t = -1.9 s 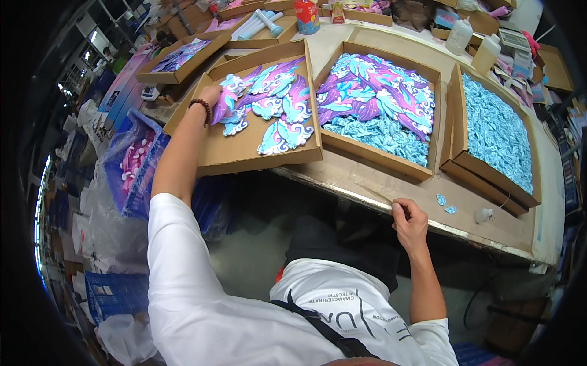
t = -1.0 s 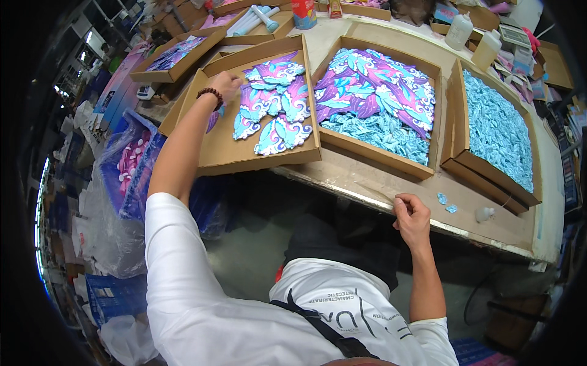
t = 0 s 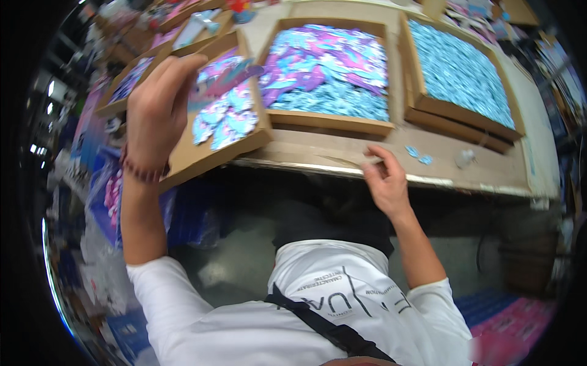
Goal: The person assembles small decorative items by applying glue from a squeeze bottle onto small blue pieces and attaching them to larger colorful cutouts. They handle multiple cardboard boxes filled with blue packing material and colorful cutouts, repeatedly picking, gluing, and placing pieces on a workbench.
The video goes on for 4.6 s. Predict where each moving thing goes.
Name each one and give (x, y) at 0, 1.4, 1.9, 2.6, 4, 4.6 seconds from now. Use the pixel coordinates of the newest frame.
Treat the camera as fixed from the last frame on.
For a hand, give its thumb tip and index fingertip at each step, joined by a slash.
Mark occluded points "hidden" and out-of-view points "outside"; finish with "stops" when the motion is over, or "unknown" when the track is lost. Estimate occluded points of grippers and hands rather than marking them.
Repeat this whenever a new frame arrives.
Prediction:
purple and blue wing cutout: (223, 82) (423, 203) (421, 198) (419, 198) (401, 205) (401, 207)
small blue piece: (413, 152) (414, 163) (416, 170) (416, 171) (410, 185) (409, 188)
left hand: (187, 81)/(196, 64) (414, 156)/(410, 159) (412, 164)/(412, 167) (413, 174)/(412, 169) (402, 195)/(404, 185) (402, 198)/(403, 188)
right hand: (359, 163)/(366, 147) (422, 180)/(423, 177) (419, 174)/(418, 170) (418, 175)/(417, 173) (410, 189)/(408, 181) (409, 189)/(406, 183)

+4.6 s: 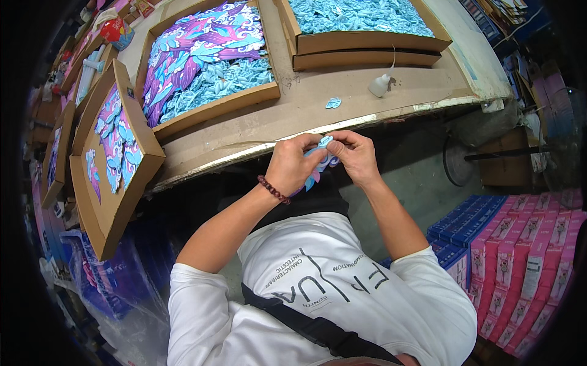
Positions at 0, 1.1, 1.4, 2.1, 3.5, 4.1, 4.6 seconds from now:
purple and blue wing cutout: (316, 169) hidden hidden (70, 183) (91, 179) stops
purple and blue wing cutout: hidden hidden hidden (117, 161) hidden (358, 166) (342, 154)
small blue piece: (326, 142) (319, 163) (305, 164) (49, 157) hidden hidden hidden
left hand: (324, 155)/(322, 143) (312, 167)/(314, 161) (301, 170)/(300, 162) (51, 166)/(49, 163) (155, 188)/(154, 171) (328, 99)/(323, 97) (336, 110)/(332, 114)
right hand: (328, 142)/(324, 137) (316, 168)/(323, 160) (303, 175)/(310, 155) (349, 117)/(344, 116) (317, 160)/(334, 107) (370, 145)/(371, 131) (353, 128)/(352, 117)

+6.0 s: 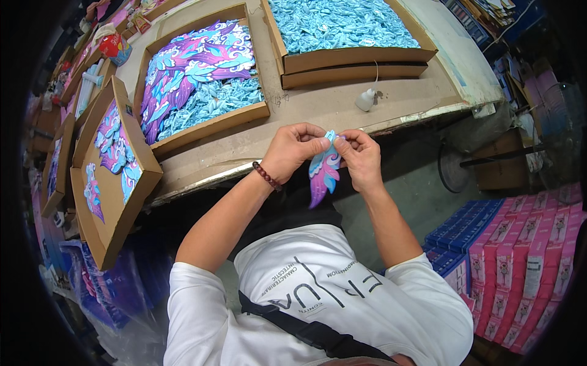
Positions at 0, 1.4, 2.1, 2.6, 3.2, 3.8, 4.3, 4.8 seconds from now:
purple and blue wing cutout: (324, 170) hidden (75, 191) (82, 190) (92, 190) stops
small blue piece: (330, 137) (331, 169) (51, 164) hidden hidden hidden hidden hidden
left hand: (326, 142)/(325, 137) (318, 177)/(323, 167) (52, 174)/(53, 173) (103, 152)/(103, 156) (223, 60)/(226, 52) (324, 51)/(340, 43) (323, 28)/(323, 26) (310, 108)/(312, 103)
right hand: (335, 139)/(335, 137) (326, 170)/(330, 162) (324, 128)/(318, 128) (327, 126)/(324, 125) (368, 111)/(386, 102) (356, 105)/(375, 91) (357, 103)/(369, 95) (360, 102)/(371, 95)

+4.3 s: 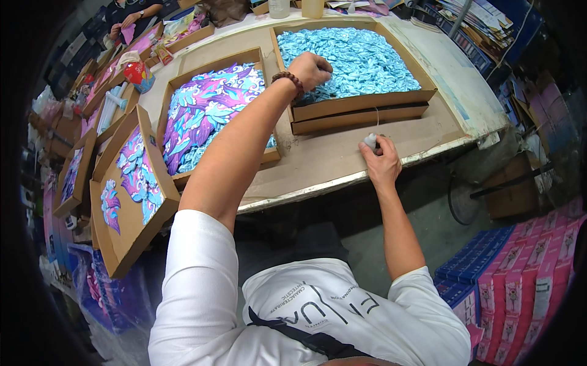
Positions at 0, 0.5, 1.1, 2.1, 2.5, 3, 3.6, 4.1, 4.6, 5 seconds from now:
small blue piece: hidden hidden hidden (308, 168) (314, 169) (323, 169) stops
left hand: (329, 76)/(330, 73) (317, 153)/(318, 148) (299, 165)/(310, 158) (299, 171)/(304, 167) (316, 172)/(317, 167) (294, 175)/(293, 167) (305, 183)/(298, 179) (301, 172)/(298, 170) (294, 168)/(297, 159) (285, 169)/(287, 164)

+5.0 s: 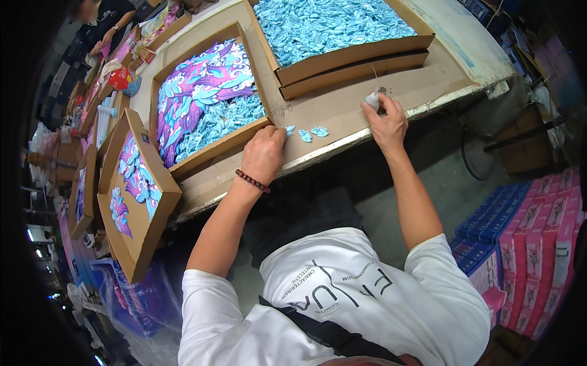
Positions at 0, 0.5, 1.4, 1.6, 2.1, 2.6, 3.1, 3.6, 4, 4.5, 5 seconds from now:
small glue squeeze bottle: (372, 101) (372, 101) (372, 101) (372, 101) (372, 101) (372, 101) (372, 101) (379, 98) (384, 112) (353, 140) (333, 155)
small blue piece: (290, 131) (288, 131) (293, 129) (294, 132) (296, 141) (294, 141) (291, 141) stops
left hand: (282, 138)/(283, 133) (274, 150)/(279, 141) (286, 136)/(281, 136) (287, 132)/(286, 132) (289, 139)/(291, 137) (304, 138)/(302, 135) (318, 131)/(311, 128) (270, 141)/(266, 138) (277, 161)/(271, 153) (271, 159)/(265, 152) (264, 158)/(263, 154)
right hand: (364, 106)/(375, 96) (364, 106)/(375, 95) (364, 106)/(376, 96) (364, 106)/(375, 96) (363, 106)/(376, 96) (364, 105)/(376, 95) (363, 107)/(376, 94) (372, 102)/(381, 92) (381, 115)/(386, 103) (357, 143)/(363, 130) (340, 159)/(348, 143)

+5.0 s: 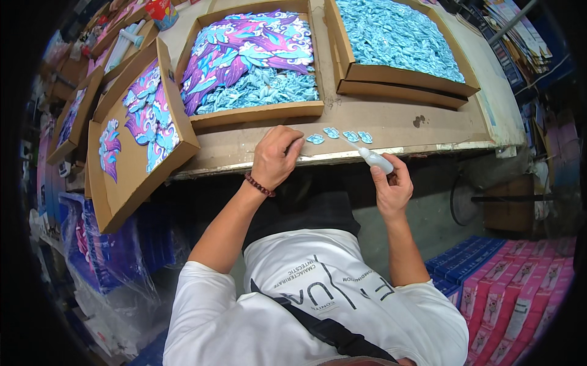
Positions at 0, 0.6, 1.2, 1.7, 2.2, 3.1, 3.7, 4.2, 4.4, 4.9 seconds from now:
small glue squeeze bottle: (377, 161) (367, 165) (366, 164) (365, 164) (370, 166) (371, 166) (379, 160) (378, 160) (379, 160) (382, 165)

